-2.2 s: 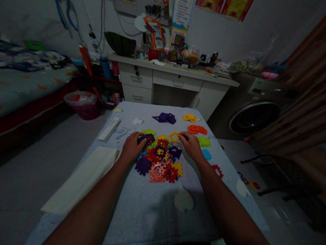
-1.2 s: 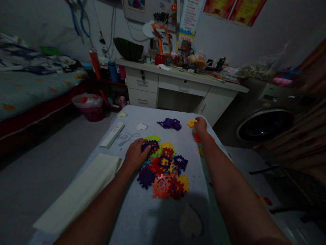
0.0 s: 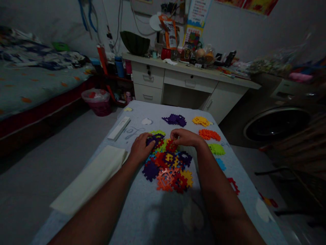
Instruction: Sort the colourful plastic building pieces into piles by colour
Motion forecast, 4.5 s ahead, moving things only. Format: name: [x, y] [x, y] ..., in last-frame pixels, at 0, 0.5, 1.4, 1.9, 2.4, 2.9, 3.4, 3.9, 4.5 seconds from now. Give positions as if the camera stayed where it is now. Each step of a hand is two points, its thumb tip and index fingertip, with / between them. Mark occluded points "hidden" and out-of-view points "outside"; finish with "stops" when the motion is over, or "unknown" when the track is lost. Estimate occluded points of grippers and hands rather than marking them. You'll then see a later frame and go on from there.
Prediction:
red building piece: [172, 146] [174, 139] [238, 183] [234, 185] [234, 185] [234, 185] hidden hidden hidden
purple frame piece: [185, 158] [185, 158] [185, 158] [185, 158] [184, 156] [187, 155] [182, 125] [179, 120] hidden
left hand: [154, 141]/[153, 137] [154, 141]/[154, 135] [154, 141]/[153, 135] [154, 141]/[153, 135] [151, 142]/[154, 136] [150, 143]/[153, 136] [151, 143]/[153, 136] [151, 143]/[153, 135] [143, 132]/[148, 131]
right hand: [175, 144]/[172, 141] [177, 137]/[178, 134] [241, 178]/[238, 172] [233, 173]/[229, 167] [186, 158]/[184, 151] [187, 154]/[186, 150] [186, 127]/[187, 125] [182, 123]/[180, 119] [163, 140]/[162, 135]

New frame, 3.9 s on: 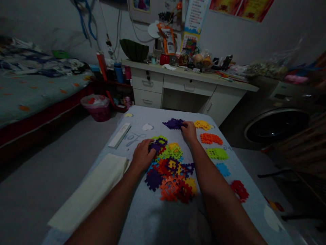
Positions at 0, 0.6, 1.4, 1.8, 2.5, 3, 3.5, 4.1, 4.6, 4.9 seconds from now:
purple cut-out piece: [160, 143] [161, 141] [175, 126] [178, 124] [178, 123] hidden hidden hidden hidden hidden
solid purple square piece: hidden [154, 146] [154, 146] [154, 146] [154, 146] [154, 146] [155, 144] [177, 123] stops
left hand: [153, 149]/[154, 141] [145, 139]/[149, 138] [143, 138]/[148, 137] [145, 139]/[149, 138] [147, 140]/[150, 139] [146, 139]/[149, 138] [146, 139]/[150, 139] [149, 141]/[151, 139] [149, 140]/[152, 139] unknown
right hand: [183, 127]/[182, 124] [165, 145]/[164, 140] [177, 129]/[178, 128] [182, 126]/[182, 123] [181, 130]/[178, 122] [161, 144]/[158, 140] [158, 150]/[156, 140] [178, 123]/[184, 123] [178, 124]/[182, 122] [176, 125]/[178, 121]

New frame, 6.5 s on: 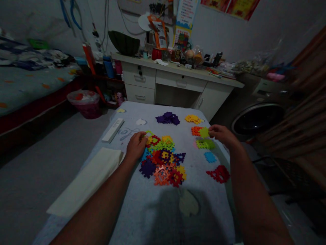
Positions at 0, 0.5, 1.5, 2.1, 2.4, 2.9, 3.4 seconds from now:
solid lime green piece: [204, 133] [207, 141] hidden hidden hidden hidden hidden
lime green frame piece: hidden hidden [171, 143] [192, 136] [215, 140] [213, 143] hidden
left hand: [147, 137]/[146, 135] [147, 137]/[146, 135] [148, 141]/[147, 137] stops
right hand: [208, 133]/[209, 132] [211, 142]/[209, 139] [172, 145]/[170, 140] [196, 137]/[196, 134] [219, 141]/[219, 139] [217, 142]/[217, 141] [179, 144]/[176, 141]

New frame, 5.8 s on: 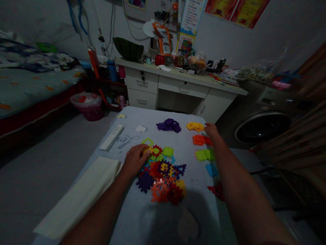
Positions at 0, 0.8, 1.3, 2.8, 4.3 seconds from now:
solid lime green piece: [168, 151] [168, 152] [185, 145] hidden hidden
red ring frame piece: [156, 151] [156, 151] [156, 151] [156, 151] [207, 161]
left hand: [149, 151]/[149, 148] [142, 152]/[148, 145] stops
right hand: [204, 127]/[202, 124] [170, 157]/[167, 149] [189, 144]/[187, 145] [165, 150]/[162, 147] [209, 156]/[208, 155]

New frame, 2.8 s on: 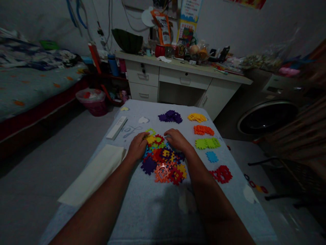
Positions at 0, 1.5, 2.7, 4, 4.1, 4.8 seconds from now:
red ring frame piece: [159, 140] [206, 146] hidden hidden hidden hidden
small purple cut-out piece: [180, 156] [180, 156] [182, 154] [184, 147] stops
bunch of orange and red pieces: [164, 172] [164, 172] [164, 172] [164, 163] [164, 161] [156, 146]
left hand: [146, 141]/[150, 134] [146, 141]/[150, 134] [148, 142]/[149, 136] [177, 179]/[176, 160] [176, 174]/[176, 158] [164, 145]/[157, 130]
right hand: [167, 139]/[163, 136] [208, 142]/[208, 142] [183, 158]/[181, 154] [183, 148]/[183, 145] [183, 148]/[183, 146] [185, 147]/[186, 142]

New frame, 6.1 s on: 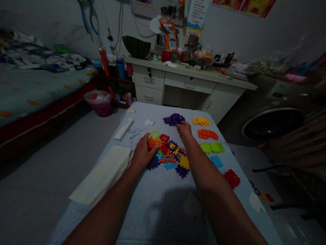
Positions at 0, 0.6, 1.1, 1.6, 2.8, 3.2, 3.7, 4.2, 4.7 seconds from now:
bunch of orange and red pieces: [154, 143] [156, 144] [156, 144] [159, 146] [161, 149] stops
purple square frame piece: [172, 146] [173, 145] [177, 142] [195, 143] [180, 124] [179, 125] hidden hidden hidden
red window piece: [165, 138] [165, 138] [165, 138] [165, 138] [165, 138] [165, 138] [165, 138] [166, 136] [198, 143]
left hand: [157, 145]/[150, 133] [157, 145]/[153, 135] [156, 145]/[153, 138] [160, 148]/[156, 140] stops
right hand: [177, 124]/[180, 122] [173, 152]/[173, 145] [181, 142]/[178, 143] [200, 142]/[199, 142] [182, 126]/[181, 127] [183, 126]/[182, 126] [172, 134]/[171, 133] [168, 140]/[166, 133] [203, 149]/[196, 141]

